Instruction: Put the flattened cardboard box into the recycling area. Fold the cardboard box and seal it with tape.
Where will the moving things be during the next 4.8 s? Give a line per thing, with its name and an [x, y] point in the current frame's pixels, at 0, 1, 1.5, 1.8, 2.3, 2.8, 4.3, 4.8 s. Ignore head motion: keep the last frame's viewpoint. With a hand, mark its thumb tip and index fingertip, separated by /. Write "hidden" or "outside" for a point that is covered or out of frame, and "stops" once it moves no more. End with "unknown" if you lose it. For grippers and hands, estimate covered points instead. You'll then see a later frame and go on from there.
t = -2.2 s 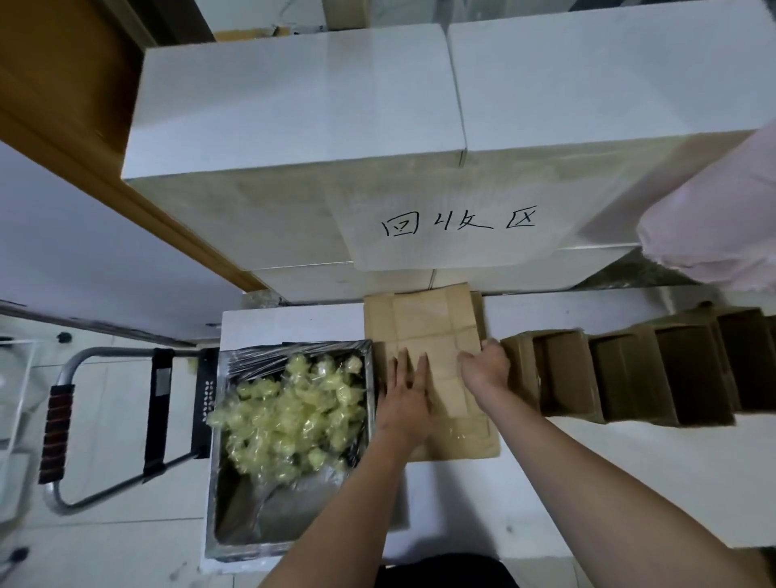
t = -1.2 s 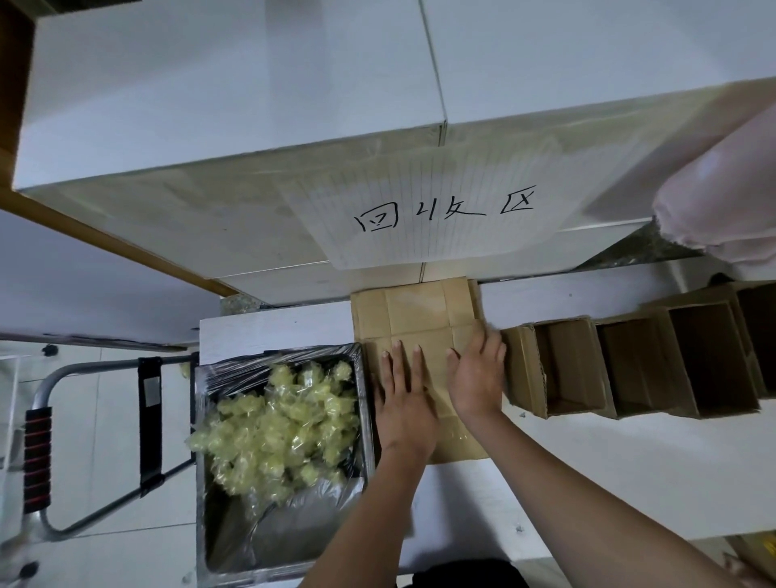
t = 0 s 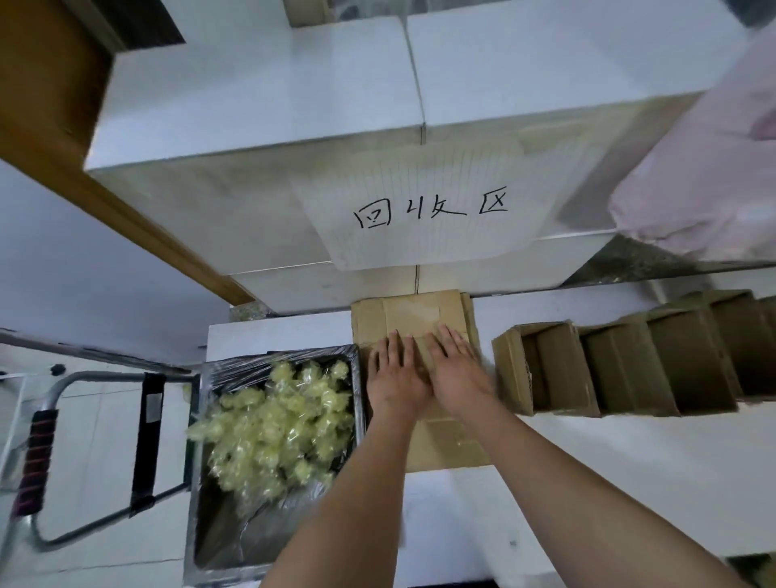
small open cardboard box with label: hidden [747, 375] [747, 375] [747, 375] [747, 375] [755, 353] [761, 438] [762, 448]
left hand: [420, 364]/[405, 330] [542, 574]/[509, 510] outside/[724, 573] outside outside outside outside outside
right hand: [432, 364]/[430, 326] [598, 577]/[622, 534] outside outside outside outside outside outside

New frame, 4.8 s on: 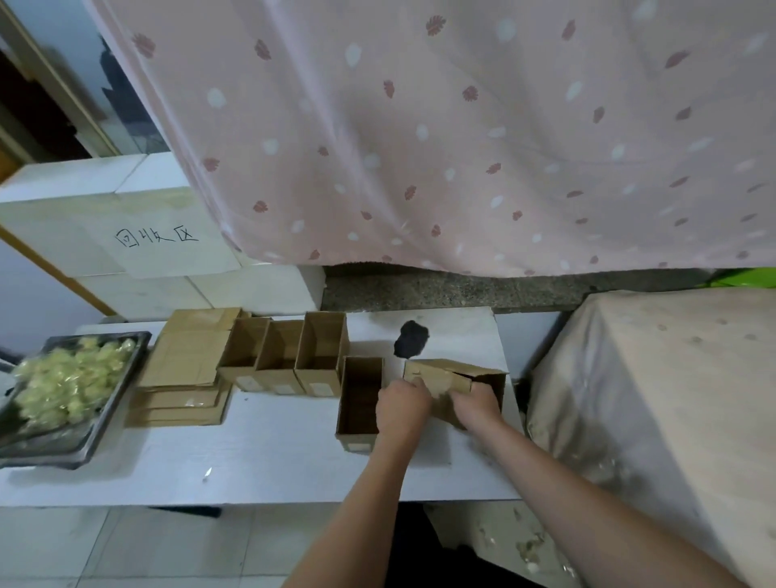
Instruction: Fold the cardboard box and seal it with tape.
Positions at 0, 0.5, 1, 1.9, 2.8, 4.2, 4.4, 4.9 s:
small brown cardboard box: [453, 389] [474, 370] [462, 393] [458, 431] [462, 435] [460, 433] [471, 432] [462, 430]
left hand: [415, 379]/[413, 395] [472, 364]/[463, 386] [470, 401]/[438, 355] [477, 446]/[451, 394] [483, 449]/[447, 400] [471, 446]/[445, 396] [477, 451]/[446, 398] [485, 442]/[463, 399]
right hand: [449, 389]/[449, 390] [467, 402]/[464, 414] [486, 409]/[495, 359] [462, 430]/[467, 413] [469, 425]/[466, 421] [469, 428]/[474, 414] [494, 430]/[497, 398] [483, 430]/[496, 395]

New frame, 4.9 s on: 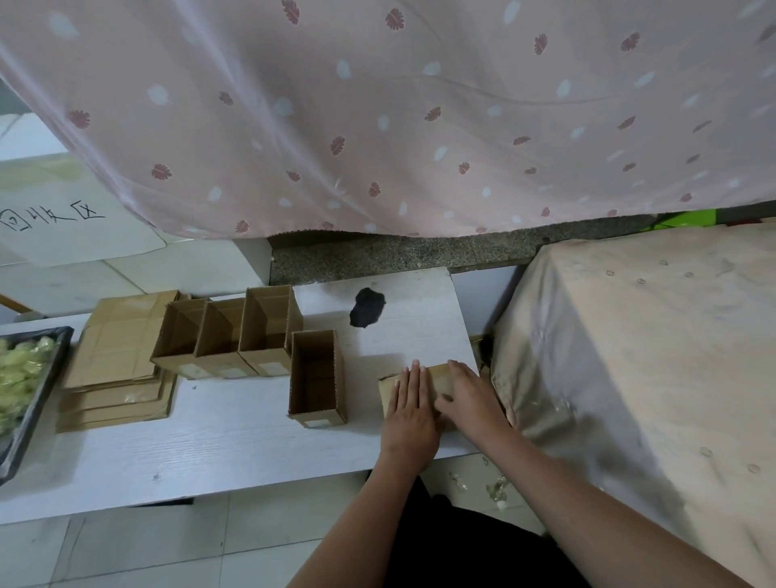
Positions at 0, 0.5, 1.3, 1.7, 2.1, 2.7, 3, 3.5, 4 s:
right hand: [440, 393]/[453, 356] [435, 400]/[453, 359] [441, 400]/[450, 360] [444, 397]/[452, 357] [446, 393]/[450, 355] [444, 394]/[447, 363] [446, 394]/[445, 358] [457, 387]/[456, 366] [448, 402]/[451, 402]

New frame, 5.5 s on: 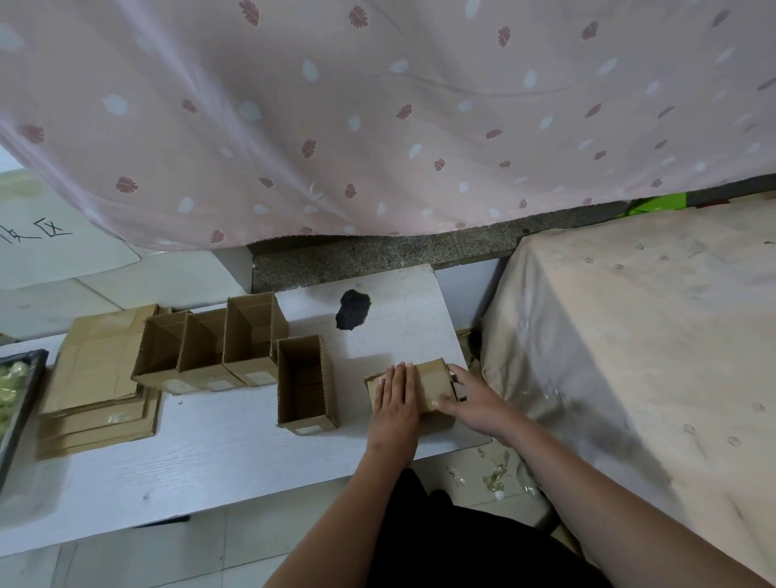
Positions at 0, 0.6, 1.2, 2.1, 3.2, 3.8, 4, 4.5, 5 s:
small brown cardboard box: [412, 393] [422, 366] [418, 397] [413, 393] [413, 393] [413, 393] [415, 394] [425, 374] [415, 378]
piece of clear tape: hidden hidden hidden hidden hidden [448, 369] [467, 383] [437, 362] [461, 350]
left hand: [416, 411]/[404, 362] [411, 354]/[406, 316] [414, 422]/[413, 360] [447, 409]/[413, 362] [443, 409]/[411, 362] [437, 411]/[407, 363] [439, 413]/[409, 365] [435, 402]/[419, 339] [398, 413]/[387, 356]
right hand: [432, 402]/[438, 369] [432, 354]/[440, 360] [453, 378]/[461, 394] [429, 380]/[428, 378] [432, 379]/[431, 380] [447, 368]/[456, 374] [470, 380]/[463, 375] [441, 350]/[433, 357] [462, 338]/[455, 340]

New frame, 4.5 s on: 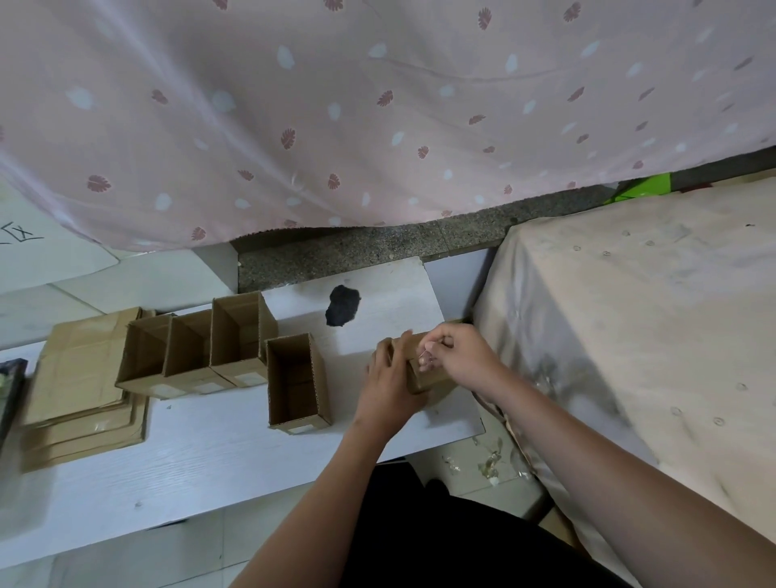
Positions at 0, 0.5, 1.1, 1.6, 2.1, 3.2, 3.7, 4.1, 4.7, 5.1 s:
small brown cardboard box: [417, 369] [408, 373] [409, 374] [404, 372] [407, 372] [408, 370] [399, 374] [397, 374] [434, 360] [425, 373]
piece of clear tape: [428, 356] [452, 343] [435, 360] [433, 359] [456, 345] [450, 362] [465, 360] [454, 367] [436, 359] [451, 358]
left hand: [428, 396]/[409, 333] [391, 408]/[378, 351] [423, 376]/[391, 343] [423, 377]/[391, 344] [423, 377]/[391, 344] [424, 379]/[392, 346] [423, 392]/[385, 350] [406, 397]/[376, 352] [437, 388]/[414, 333] [420, 412]/[401, 365]
right hand: [431, 344]/[424, 352] [453, 331]/[446, 333] [442, 358]/[442, 355] [433, 361]/[421, 362] [458, 340]/[452, 337] [443, 366]/[458, 360] [460, 365]/[466, 359] [463, 369]/[478, 367] [426, 365]/[425, 362] [444, 373]/[463, 364]

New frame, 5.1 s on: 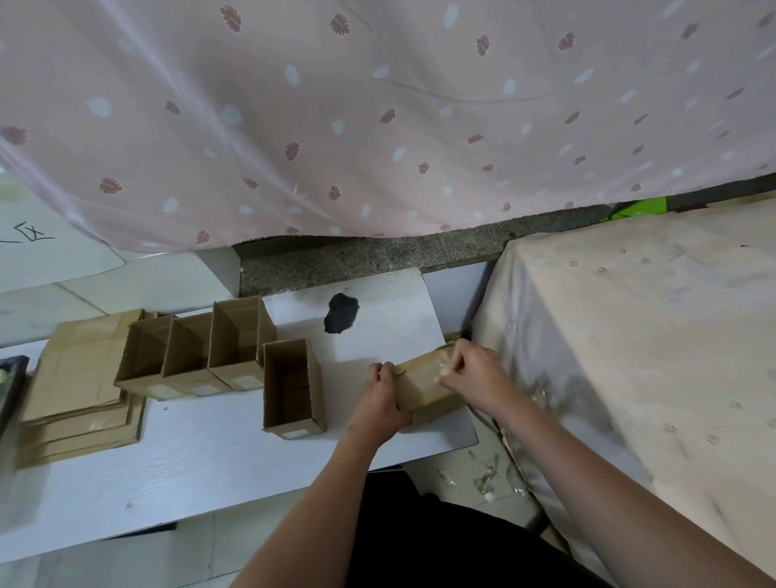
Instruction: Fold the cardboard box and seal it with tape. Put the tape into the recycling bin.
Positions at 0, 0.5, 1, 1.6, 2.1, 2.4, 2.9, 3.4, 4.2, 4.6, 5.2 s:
small brown cardboard box: [422, 383] [418, 382] [417, 381] [440, 360] stops
piece of clear tape: [445, 366] [434, 380] [423, 373] [240, 385] outside outside outside hidden hidden hidden hidden
left hand: [413, 419]/[396, 372] [418, 400]/[402, 353] [408, 388]/[386, 352] [199, 425]/[172, 403] outside outside outside outside outside outside outside
right hand: [437, 382]/[456, 373] [428, 381]/[443, 378] [415, 371]/[424, 369] [230, 397]/[229, 384] outside outside outside outside outside outside outside/[51, 448]

